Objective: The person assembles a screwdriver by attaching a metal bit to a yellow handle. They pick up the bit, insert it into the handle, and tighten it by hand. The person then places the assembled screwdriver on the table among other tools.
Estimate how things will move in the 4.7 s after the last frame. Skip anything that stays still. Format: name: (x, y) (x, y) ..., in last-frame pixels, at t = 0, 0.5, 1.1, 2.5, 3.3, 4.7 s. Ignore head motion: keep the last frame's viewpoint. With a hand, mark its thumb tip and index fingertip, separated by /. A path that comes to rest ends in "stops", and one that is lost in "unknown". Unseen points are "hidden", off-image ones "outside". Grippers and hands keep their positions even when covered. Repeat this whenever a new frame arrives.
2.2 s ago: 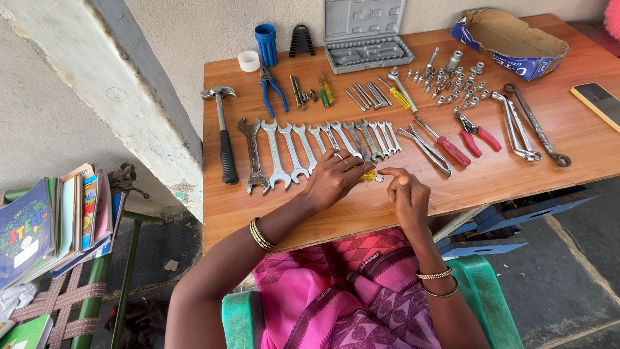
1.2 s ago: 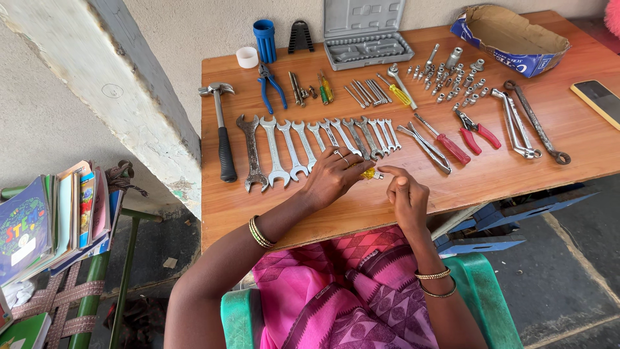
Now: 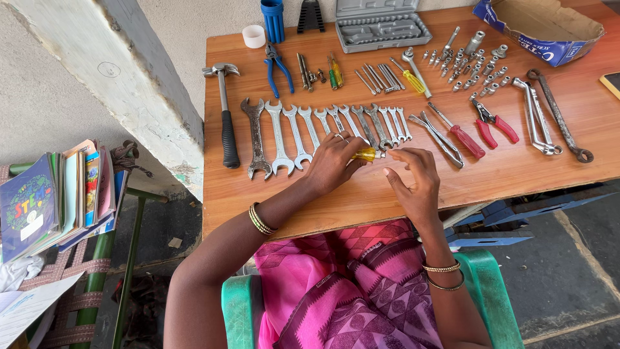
yellow screwdriver handle with metal tip: (366, 154) (372, 164) (374, 165) (374, 171) (371, 176) (358, 153)
left hand: (367, 162)/(364, 148) (371, 171)/(369, 157) (373, 173)/(372, 159) (368, 180)/(391, 167) (362, 180)/(392, 178) (372, 159)/(363, 140)
right hand: (385, 170)/(392, 152) (382, 172)/(387, 160) (380, 174)/(388, 162) (386, 174)/(389, 168) (380, 179)/(387, 173) (399, 146)/(398, 140)

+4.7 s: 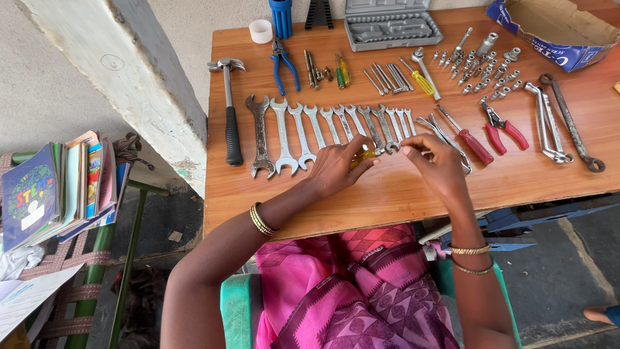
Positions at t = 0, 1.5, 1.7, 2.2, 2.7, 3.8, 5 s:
yellow screwdriver handle with metal tip: (363, 156) (365, 157) (365, 156) (362, 141) (339, 126) (415, 46) (423, 70)
left hand: (377, 163)/(369, 143) (380, 169)/(370, 151) (378, 170)/(368, 151) (370, 149)/(366, 137) (340, 117)/(336, 112) (359, 139)/(357, 131) (370, 157)/(372, 147)
right hand: (405, 150)/(404, 144) (345, 81)/(343, 68) (353, 79)/(349, 64) (378, 91)/(373, 81) (351, 133)/(348, 127) (417, 56)/(422, 55) (426, 73)/(429, 68)

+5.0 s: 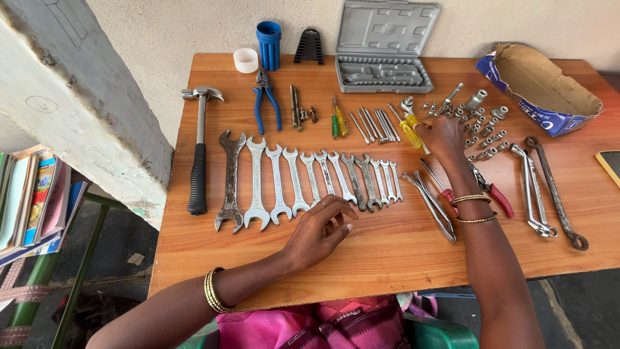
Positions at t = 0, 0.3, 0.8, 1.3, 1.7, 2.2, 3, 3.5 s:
blue cardboard box: (539, 89) (539, 89) (539, 89) (539, 89) (539, 89) (539, 89) (552, 88) (561, 105)
left hand: (350, 228)/(353, 217) (349, 228)/(354, 218) (348, 222)/(352, 212) (343, 217)/(349, 210) (342, 216)/(348, 211) (339, 212)/(346, 205) (329, 181)/(336, 171) (335, 180)/(342, 172)
right hand: (417, 129)/(420, 123) (414, 128)/(423, 122) (420, 122)/(420, 121) (428, 178)/(428, 172) (427, 209)/(440, 204) (431, 214)/(446, 209) (529, 139)/(558, 105) (554, 136)/(560, 133)

